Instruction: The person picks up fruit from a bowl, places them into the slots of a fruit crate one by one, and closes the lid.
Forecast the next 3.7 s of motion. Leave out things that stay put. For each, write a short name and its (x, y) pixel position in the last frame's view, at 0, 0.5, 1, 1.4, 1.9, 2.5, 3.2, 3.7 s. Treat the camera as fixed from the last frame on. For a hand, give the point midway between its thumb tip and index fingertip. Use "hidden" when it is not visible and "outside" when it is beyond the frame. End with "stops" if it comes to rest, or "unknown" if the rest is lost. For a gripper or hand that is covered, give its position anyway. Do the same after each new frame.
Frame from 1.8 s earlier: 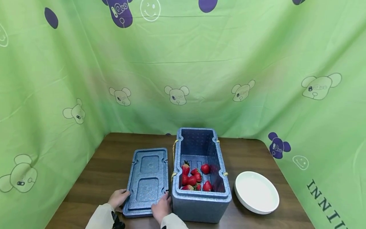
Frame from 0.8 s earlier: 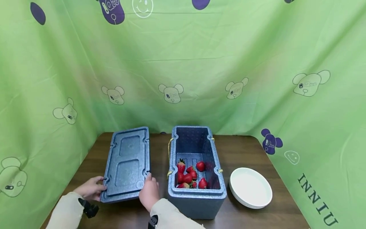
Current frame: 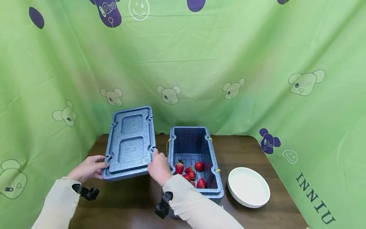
blue foam crate lid: (131, 141) (145, 136) (162, 132) (168, 132) (173, 139) (178, 136) (183, 117) hidden
left hand: (118, 164) (134, 161) (148, 157) (150, 157) (154, 150) (161, 134) (167, 129) unknown
right hand: (163, 155) (181, 153) (200, 151) (204, 140) (212, 135) (214, 132) (216, 122) unknown

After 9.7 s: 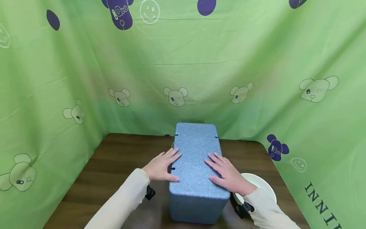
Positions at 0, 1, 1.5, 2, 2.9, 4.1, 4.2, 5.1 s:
left hand: (189, 164) (192, 143) (193, 144) (193, 144) (196, 144) (195, 163) (195, 164) (196, 176)
right hand: (216, 167) (220, 144) (219, 142) (220, 141) (218, 139) (212, 159) (211, 165) (213, 173)

